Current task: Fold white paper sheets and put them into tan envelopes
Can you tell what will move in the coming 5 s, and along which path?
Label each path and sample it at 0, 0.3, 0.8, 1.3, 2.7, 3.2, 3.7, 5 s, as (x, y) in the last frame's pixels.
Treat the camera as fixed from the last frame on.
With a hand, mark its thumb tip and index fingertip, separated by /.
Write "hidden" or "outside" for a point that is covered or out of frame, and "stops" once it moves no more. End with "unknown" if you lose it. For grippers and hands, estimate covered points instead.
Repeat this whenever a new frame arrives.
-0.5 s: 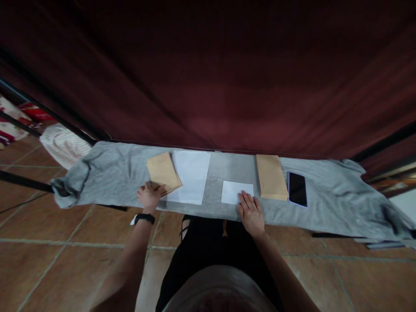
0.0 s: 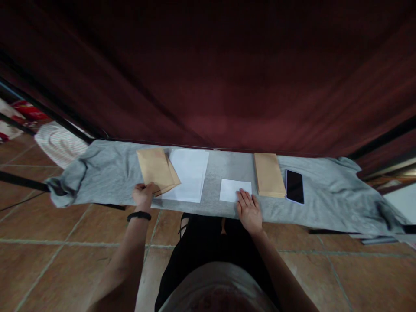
tan envelope: (177, 175) (189, 178) (215, 184) (222, 193) (223, 197) (222, 197) (218, 203) (222, 201)
stack of tan envelopes: (168, 175) (168, 175) (168, 175) (168, 175) (157, 171) stops
right hand: (239, 204)/(237, 192) (239, 204)/(237, 192) (241, 201)/(237, 193) (240, 201)/(235, 195) (243, 201)/(240, 201) (242, 199)/(239, 199) (239, 201)/(236, 200) (245, 206)/(241, 204)

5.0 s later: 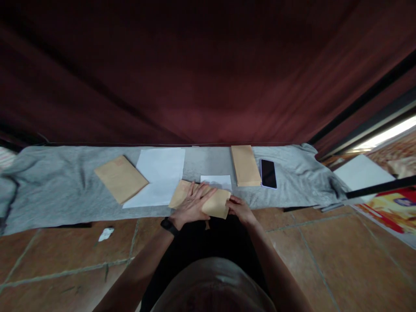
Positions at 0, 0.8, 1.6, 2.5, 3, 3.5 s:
tan envelope: (202, 199) (203, 201) (208, 198) (210, 202) (212, 212) (220, 235)
left hand: (208, 218)/(215, 190) (208, 216)/(218, 191) (207, 217)/(215, 189) (206, 218)/(218, 194) (204, 228)/(217, 202) (205, 241)/(220, 223)
right hand: (224, 201)/(221, 200) (224, 204)/(221, 203) (232, 199)/(231, 199) unknown

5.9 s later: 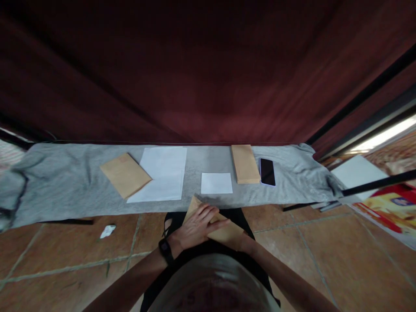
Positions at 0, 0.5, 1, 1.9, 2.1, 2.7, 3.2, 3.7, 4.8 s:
tan envelope: (213, 224) (208, 222) (204, 210) (196, 196) (195, 194) (189, 192) (184, 193) (184, 193) (186, 198)
folded white paper: (216, 183) (216, 183) (216, 183) (216, 183) (216, 183) (218, 182) (217, 182) (233, 181) (229, 190)
left hand: (210, 234)/(228, 223) (208, 232)/(226, 218) (204, 218)/(222, 202) (205, 205)/(210, 182) (204, 203)/(210, 180) (196, 200)/(199, 179) (192, 201)/(193, 180) (192, 202)/(193, 180) (192, 209)/(199, 186)

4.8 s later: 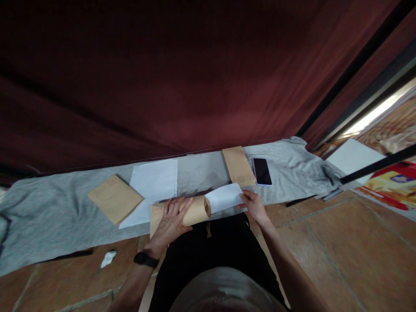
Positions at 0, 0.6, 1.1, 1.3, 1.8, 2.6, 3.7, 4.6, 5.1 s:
tan envelope: (180, 214) (179, 214) (179, 214) (179, 214) (180, 214) (184, 215) (187, 214) (193, 202) (197, 194)
folded white paper: (224, 198) (222, 203) (222, 205) (221, 203) (218, 206) (214, 207) hidden hidden hidden
left hand: (189, 225)/(192, 199) (190, 223)/(189, 197) (190, 224)/(190, 198) (190, 225)/(191, 198) (190, 226)/(191, 199) (194, 225)/(196, 199) (196, 224)/(199, 199) (195, 214)/(199, 194) (189, 208)/(183, 203)
right hand: (239, 195)/(236, 195) (239, 201)/(235, 201) (238, 202)/(234, 202) (237, 201)/(234, 202) (232, 202)/(228, 203) (219, 210)/(218, 212) (215, 209)/(215, 209) (216, 206)/(217, 208) (217, 204)/(217, 205)

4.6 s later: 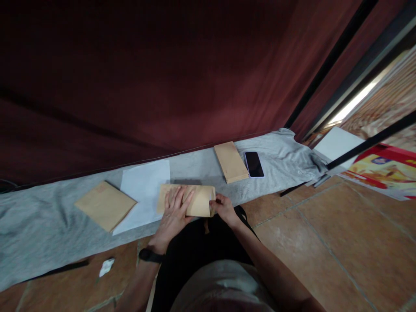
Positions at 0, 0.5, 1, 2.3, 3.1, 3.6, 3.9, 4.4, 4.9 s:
tan envelope: (187, 200) (192, 192) (188, 193) (186, 191) (190, 191) (194, 188) stops
left hand: (191, 212)/(193, 192) (184, 206)/(178, 203) (190, 202)/(187, 202) (176, 195)/(176, 194) (184, 193)/(181, 190) (189, 185)/(186, 180) (188, 185)/(186, 175) (204, 176)/(203, 167) (205, 184)/(206, 174)
right hand: (211, 202)/(212, 204) (212, 200)/(212, 201) (209, 203)/(209, 201) (201, 206)/(200, 206) (207, 204)/(207, 206) (210, 201)/(204, 193) (207, 203)/(201, 196) stops

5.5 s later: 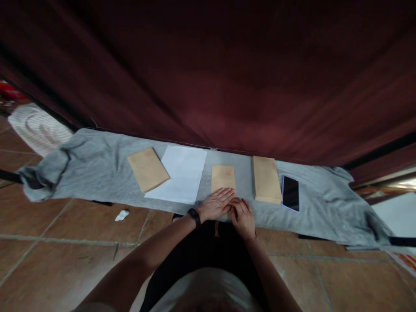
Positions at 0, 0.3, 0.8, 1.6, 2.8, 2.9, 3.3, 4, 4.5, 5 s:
left hand: (230, 208)/(236, 195) (230, 220)/(234, 202) (225, 219)/(232, 206) (215, 214)/(223, 211) (211, 214)/(219, 206) (211, 214)/(219, 206) (211, 214)/(218, 205) (211, 213)/(215, 204) (212, 214)/(214, 207) (211, 214)/(214, 207)
right hand: (233, 210)/(228, 205) (234, 211)/(229, 205) (234, 211)/(229, 206) (233, 215)/(229, 206) (220, 178)/(218, 168) (218, 181)/(216, 170) (215, 193)/(211, 182) (217, 212)/(211, 202) (218, 187)/(214, 179) (216, 186)/(214, 176)

